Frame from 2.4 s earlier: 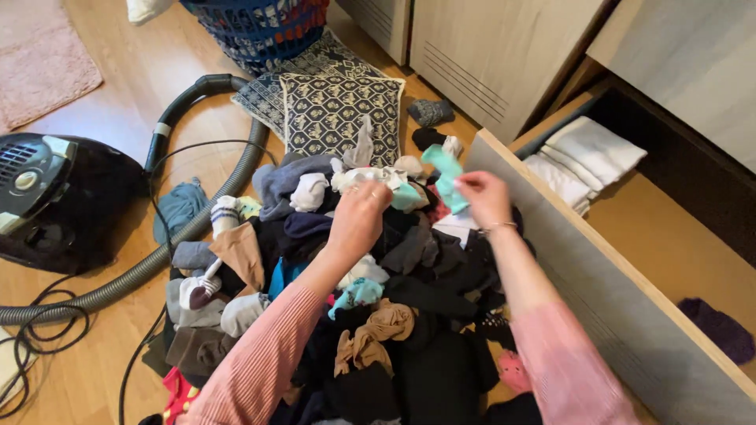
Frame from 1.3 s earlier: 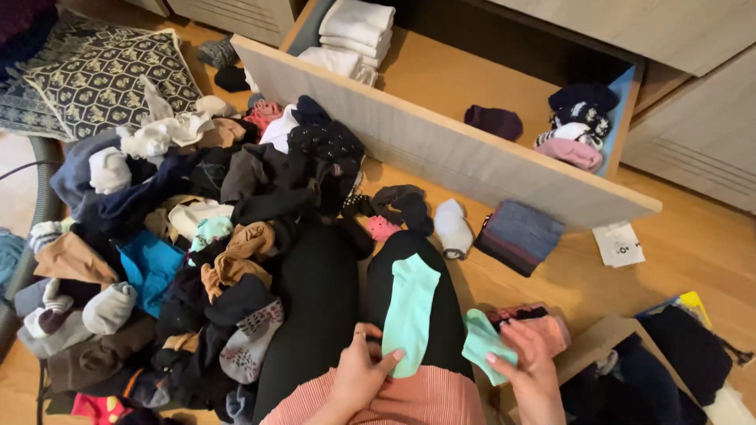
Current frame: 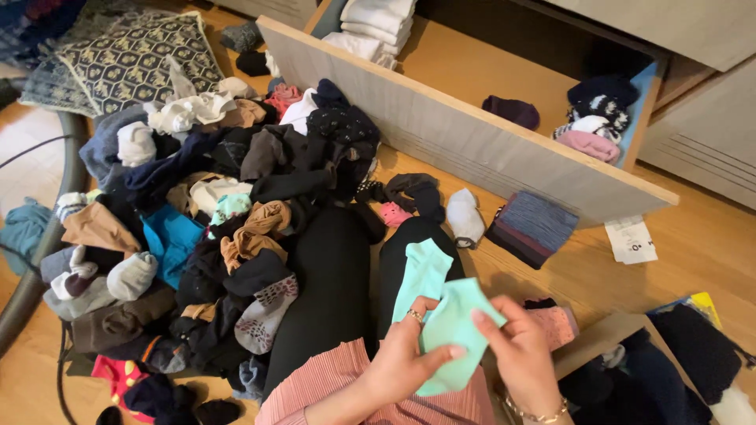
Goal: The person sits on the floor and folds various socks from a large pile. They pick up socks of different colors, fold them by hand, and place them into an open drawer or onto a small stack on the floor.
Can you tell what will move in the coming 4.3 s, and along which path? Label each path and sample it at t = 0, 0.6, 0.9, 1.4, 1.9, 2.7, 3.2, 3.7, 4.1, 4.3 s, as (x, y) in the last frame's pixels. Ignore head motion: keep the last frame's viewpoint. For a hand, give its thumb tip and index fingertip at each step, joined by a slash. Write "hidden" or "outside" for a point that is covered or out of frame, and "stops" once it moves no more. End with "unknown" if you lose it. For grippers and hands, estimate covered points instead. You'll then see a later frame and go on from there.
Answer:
mint green ankle sock: (422, 276) (422, 276) (422, 276) (422, 280) (416, 278) (429, 303) (422, 292) (421, 282) (410, 286) (402, 289)
mint green ankle sock: (457, 334) (424, 290) (421, 289) (425, 290) (420, 284) (432, 306) (426, 293) (426, 282) (416, 286) (409, 288)
left hand: (457, 346)/(444, 317) (413, 316)/(404, 322) (406, 320)/(400, 331) (412, 320)/(408, 327) (421, 335)/(429, 296) (423, 304)/(425, 294) (410, 304)/(419, 298) (408, 316)/(406, 290) (400, 308)/(403, 287) (397, 312)/(397, 284)
right hand: (474, 319)/(470, 309) (434, 254)/(441, 251) (435, 253)/(448, 234) (430, 335)/(420, 307) (437, 315)/(442, 284) (440, 319)/(442, 295) (422, 330)/(425, 307) (412, 313)/(429, 299) (411, 310)/(419, 293) (413, 309)/(414, 297)

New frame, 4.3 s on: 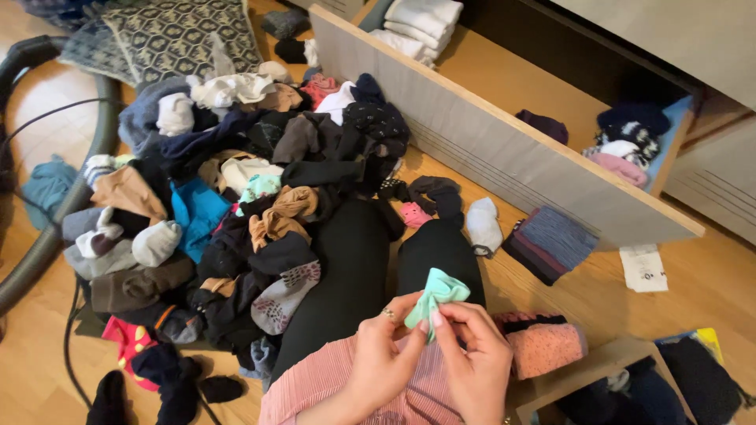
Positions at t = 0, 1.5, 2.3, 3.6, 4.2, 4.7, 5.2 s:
mint green ankle sock: (435, 299) (414, 327) (393, 321) outside outside stops
mint green ankle sock: (437, 299) (416, 326) (395, 321) outside outside stops
tan nylon socks: (282, 215) (282, 215) (282, 215) (282, 215) (282, 215) (282, 215) (258, 242)
left hand: (423, 320)/(425, 293) (385, 303)/(407, 302) (381, 320)/(392, 310) outside (113, 415)/(111, 415) (222, 294)/(207, 262) (259, 288)/(245, 256)
right hand: (438, 320)/(441, 308) (453, 287)/(440, 284) (414, 314)/(411, 296) unknown

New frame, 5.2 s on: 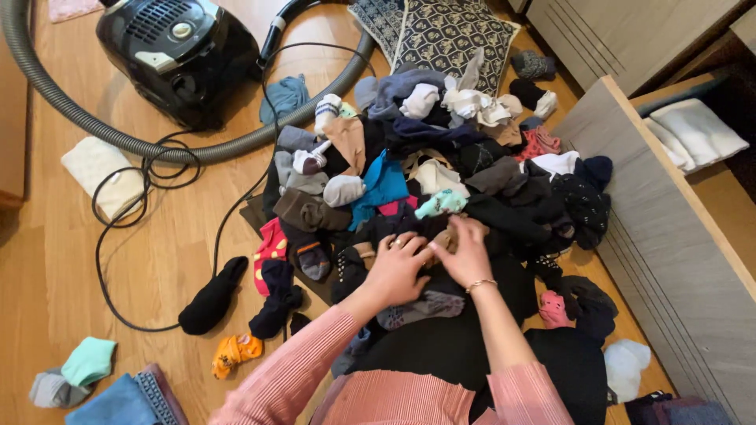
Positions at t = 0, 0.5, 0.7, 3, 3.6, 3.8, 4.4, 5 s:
mint patterned sock bundle: (442, 204) (429, 214) (469, 197) (64, 357) stops
orange sock bundle: (236, 353) (236, 353) (236, 353) (221, 370) (144, 383) (111, 389) stops
pink ankle sock: (554, 309) (554, 309) (554, 309) (554, 309) (554, 309) (554, 309) (547, 294) (510, 355)
pink ankle sock: (554, 309) (554, 309) (554, 309) (554, 309) (554, 309) (554, 309) (549, 294) (516, 358)
left hand: (422, 278)/(431, 247) (347, 281)/(361, 264) (353, 273)/(362, 251) (211, 358)/(216, 341) (114, 361)/(88, 361) (182, 318)/(169, 314) (407, 302)/(412, 291) (491, 348)/(513, 338)
right hand: (432, 245)/(452, 218) (440, 221)/(444, 210) (475, 211)/(476, 205) (569, 339)/(565, 333) (537, 371)/(534, 370) (549, 326)/(555, 325) (568, 297)/(555, 277) (534, 359)/(542, 349)

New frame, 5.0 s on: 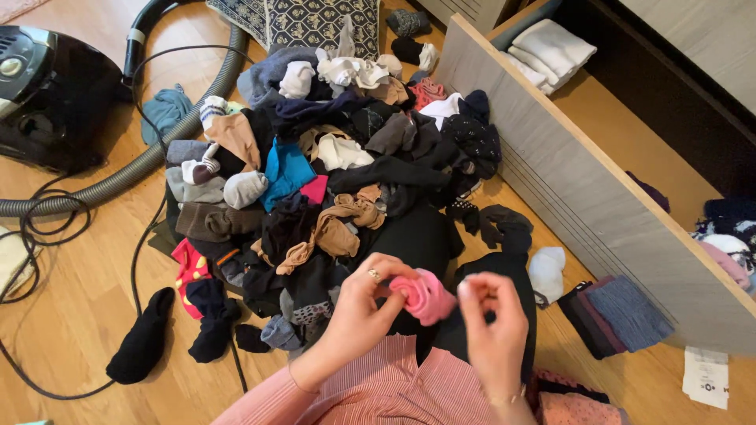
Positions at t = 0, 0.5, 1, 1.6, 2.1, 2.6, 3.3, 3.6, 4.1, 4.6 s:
pink ankle sock: (424, 296) (418, 293) (416, 342) (405, 295) (404, 293) (396, 292) (400, 271) stops
pink ankle sock: (424, 296) (418, 293) (435, 363) (436, 351) (436, 351) (436, 351) (436, 351) (438, 338) (449, 351) (419, 356)
left hand: (405, 295)/(420, 280) (404, 293)/(404, 278) (392, 289)/(413, 302) (361, 284)/(369, 253) (356, 278)/(361, 259) (374, 288)/(382, 256) (356, 258)/(348, 244) (365, 274)/(346, 275) (427, 330)/(420, 332) (389, 297)/(391, 308)
right hand: (453, 293)/(458, 282) (440, 307)/(432, 295) (450, 301)/(435, 296) (453, 331)/(434, 338) (486, 299)/(483, 297) (416, 318)/(412, 306) (447, 253)/(449, 254) (437, 303)/(452, 299) (467, 327)/(461, 323) (418, 350)/(415, 335)

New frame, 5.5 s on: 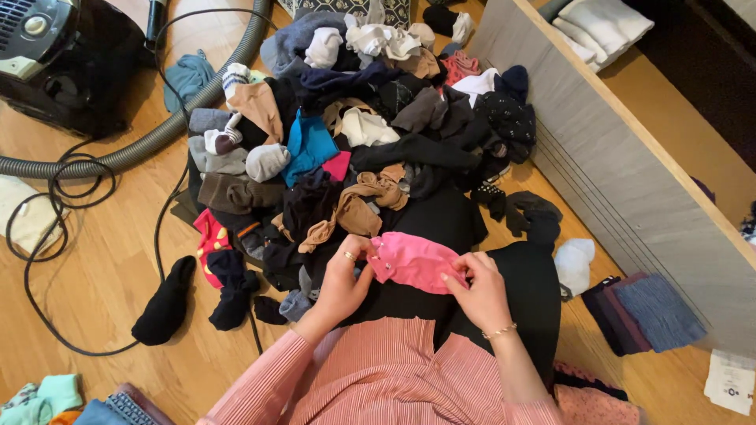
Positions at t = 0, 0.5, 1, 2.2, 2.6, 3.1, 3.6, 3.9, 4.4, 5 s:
pink ankle sock: (413, 246) (413, 246) (413, 246) (415, 251) (427, 265) (416, 259) (417, 261) (422, 260) (462, 257) (488, 243)
pink ankle sock: (413, 266) (422, 284) (416, 293) (433, 259) (437, 267) (421, 259) (425, 260) (434, 261) (493, 266) (532, 251)
left hand: (373, 265)/(370, 253) (362, 270)/(348, 271) (360, 282)/(366, 267) (424, 293)/(431, 250) (429, 330)/(440, 285) (414, 312)/(415, 297) (417, 268)/(408, 245) (415, 260)/(410, 243) (453, 263)/(444, 251) (465, 257)/(466, 244)
right hand: (446, 278)/(456, 273) (487, 285)/(488, 286) (449, 296)/(451, 295) (450, 263)/(452, 268) (456, 279)/(453, 272) (437, 259)/(424, 256) (424, 270)/(429, 255) (432, 289)/(444, 258) (461, 259)/(473, 255) (474, 270)/(488, 247)

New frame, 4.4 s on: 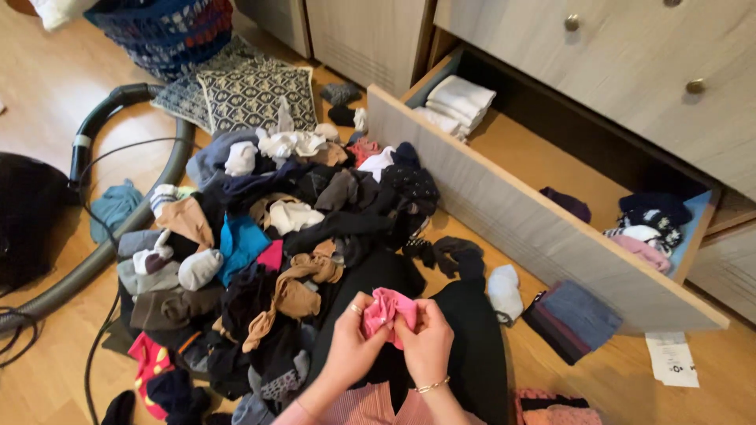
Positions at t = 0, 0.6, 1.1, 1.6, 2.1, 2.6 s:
pink ankle sock: (389, 313) (401, 296) (398, 316) (407, 318) (402, 344) (417, 327)
pink ankle sock: (389, 313) (401, 296) (398, 317) (407, 318) (402, 344) (417, 328)
left hand: (388, 322)/(377, 312) (394, 313)/(393, 301) (394, 316)/(399, 317) (382, 306)/(388, 313) (400, 296)/(402, 298) (394, 316)/(411, 317)
right hand: (397, 315)/(407, 309) (406, 322)/(414, 298) (400, 324)/(410, 306) (426, 323)/(427, 304) (422, 345)/(410, 341) (427, 336)/(419, 324)

